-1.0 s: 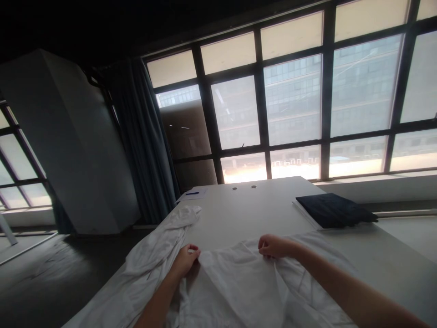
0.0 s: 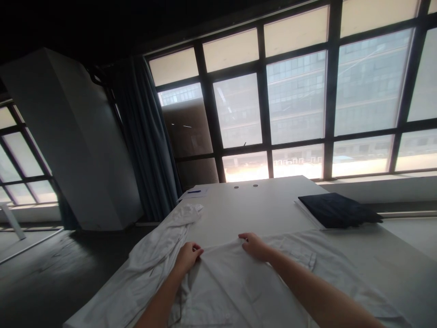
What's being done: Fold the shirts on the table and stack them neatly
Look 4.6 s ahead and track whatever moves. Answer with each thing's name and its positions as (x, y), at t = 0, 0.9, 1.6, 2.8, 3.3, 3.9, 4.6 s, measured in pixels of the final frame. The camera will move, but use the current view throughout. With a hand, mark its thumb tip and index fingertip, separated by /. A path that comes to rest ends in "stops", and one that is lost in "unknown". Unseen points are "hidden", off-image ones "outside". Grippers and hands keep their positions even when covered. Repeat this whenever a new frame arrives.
white shirt: (256, 287) (268, 285) (275, 281) (267, 278) (268, 279) (268, 276) (268, 266)
left hand: (202, 249)/(200, 250) (225, 244)/(225, 244) (230, 238)/(228, 241) (234, 235)/(232, 230) (229, 230)/(227, 231) (237, 286)/(229, 261) (254, 274)/(253, 256)
right hand: (240, 243)/(238, 235) (275, 302)/(265, 293) (296, 299)/(296, 294) unknown

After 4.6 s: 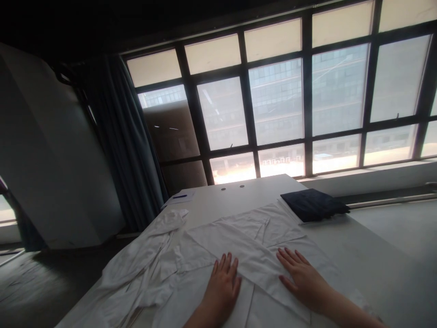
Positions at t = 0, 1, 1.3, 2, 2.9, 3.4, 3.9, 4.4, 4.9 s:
white shirt: (249, 266) (242, 271) (241, 268) (240, 261) stops
right hand: (280, 276)/(275, 253) (266, 326)/(249, 315) (302, 313)/(274, 287) (317, 248)/(317, 253) (317, 251)/(322, 258) stops

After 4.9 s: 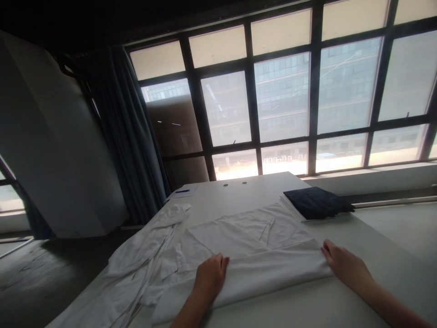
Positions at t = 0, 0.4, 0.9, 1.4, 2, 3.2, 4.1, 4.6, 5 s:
white shirt: (244, 256) (244, 256) (244, 253) (244, 254) (244, 253) (245, 252) (247, 263) (248, 279) (249, 279)
left hand: (225, 257)/(222, 268) (224, 258)/(221, 267) (225, 256)/(221, 266) (226, 255)/(223, 265) (225, 254)/(222, 263) (250, 286)/(249, 260) (196, 305)/(199, 278) (183, 304)/(187, 289) (197, 306)/(206, 292)
right hand: (324, 248)/(327, 255) (323, 249)/(326, 255) (322, 246)/(326, 253) (324, 247)/(319, 241) (319, 253)/(310, 241) (254, 287)/(246, 263) (315, 265)/(310, 255) (325, 272)/(331, 278) (317, 275)/(311, 272)

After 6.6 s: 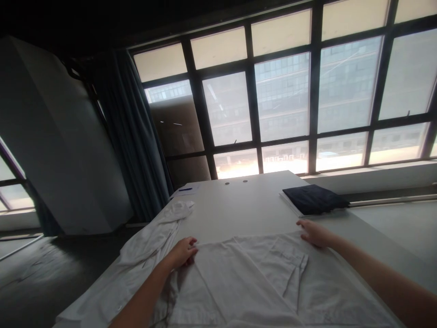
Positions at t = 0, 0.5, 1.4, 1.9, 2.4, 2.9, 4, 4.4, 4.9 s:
white shirt: (249, 287) (255, 284) (261, 291) (262, 291) (262, 291) (260, 289) stops
left hand: (199, 248)/(198, 242) (198, 238)/(193, 242) (226, 277)/(233, 273) (223, 270)/(231, 270) (231, 277)/(231, 278) (252, 274)/(257, 261) (257, 275)/(253, 250) (208, 268)/(202, 252) (181, 258)/(176, 261)
right hand: (303, 235)/(297, 226) (303, 220)/(300, 222) (334, 267)/(330, 271) (332, 264)/(332, 270) (334, 265)/(332, 270) (319, 247)/(313, 244) (272, 256)/(271, 239) (307, 248)/(305, 235) (318, 240)/(323, 243)

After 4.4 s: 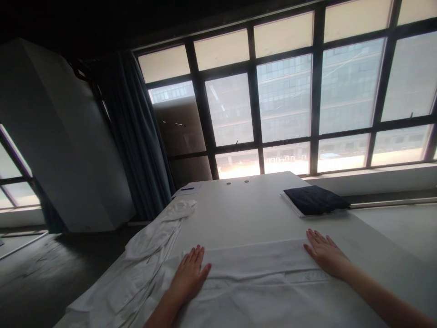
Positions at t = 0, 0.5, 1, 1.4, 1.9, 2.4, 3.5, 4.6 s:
left hand: (211, 265)/(205, 249) (184, 254)/(180, 258) (183, 260)/(184, 256) (178, 258)/(186, 252) (230, 291)/(228, 261) (254, 300)/(261, 287) (240, 274)/(244, 270) (240, 274)/(244, 269)
right hand: (307, 247)/(306, 235) (319, 239)/(324, 243) (321, 239)/(321, 237) (332, 239)/(331, 241) (285, 274)/(277, 254) (276, 293)/(265, 276) (317, 243)/(323, 246) (328, 245)/(325, 248)

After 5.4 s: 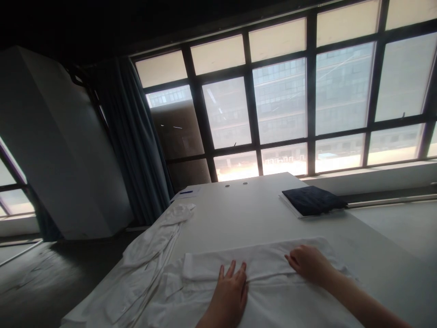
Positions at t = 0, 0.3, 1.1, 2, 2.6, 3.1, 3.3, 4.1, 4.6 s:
white shirt: (263, 288) (262, 289) (263, 289) (287, 288) (289, 289) (286, 286) (294, 287) (302, 287) (303, 288)
left hand: (245, 286)/(251, 270) (250, 292)/(250, 270) (211, 271)/(202, 254) (203, 268)/(198, 255) (203, 269)/(205, 271) unknown
right hand: (287, 255)/(296, 267) (261, 269)/(259, 249) (314, 261)/(309, 245) (287, 293)/(278, 261) (255, 310)/(247, 273) (250, 300)/(242, 274) (258, 249)/(254, 250) (273, 256)/(266, 243) (268, 256)/(277, 259)

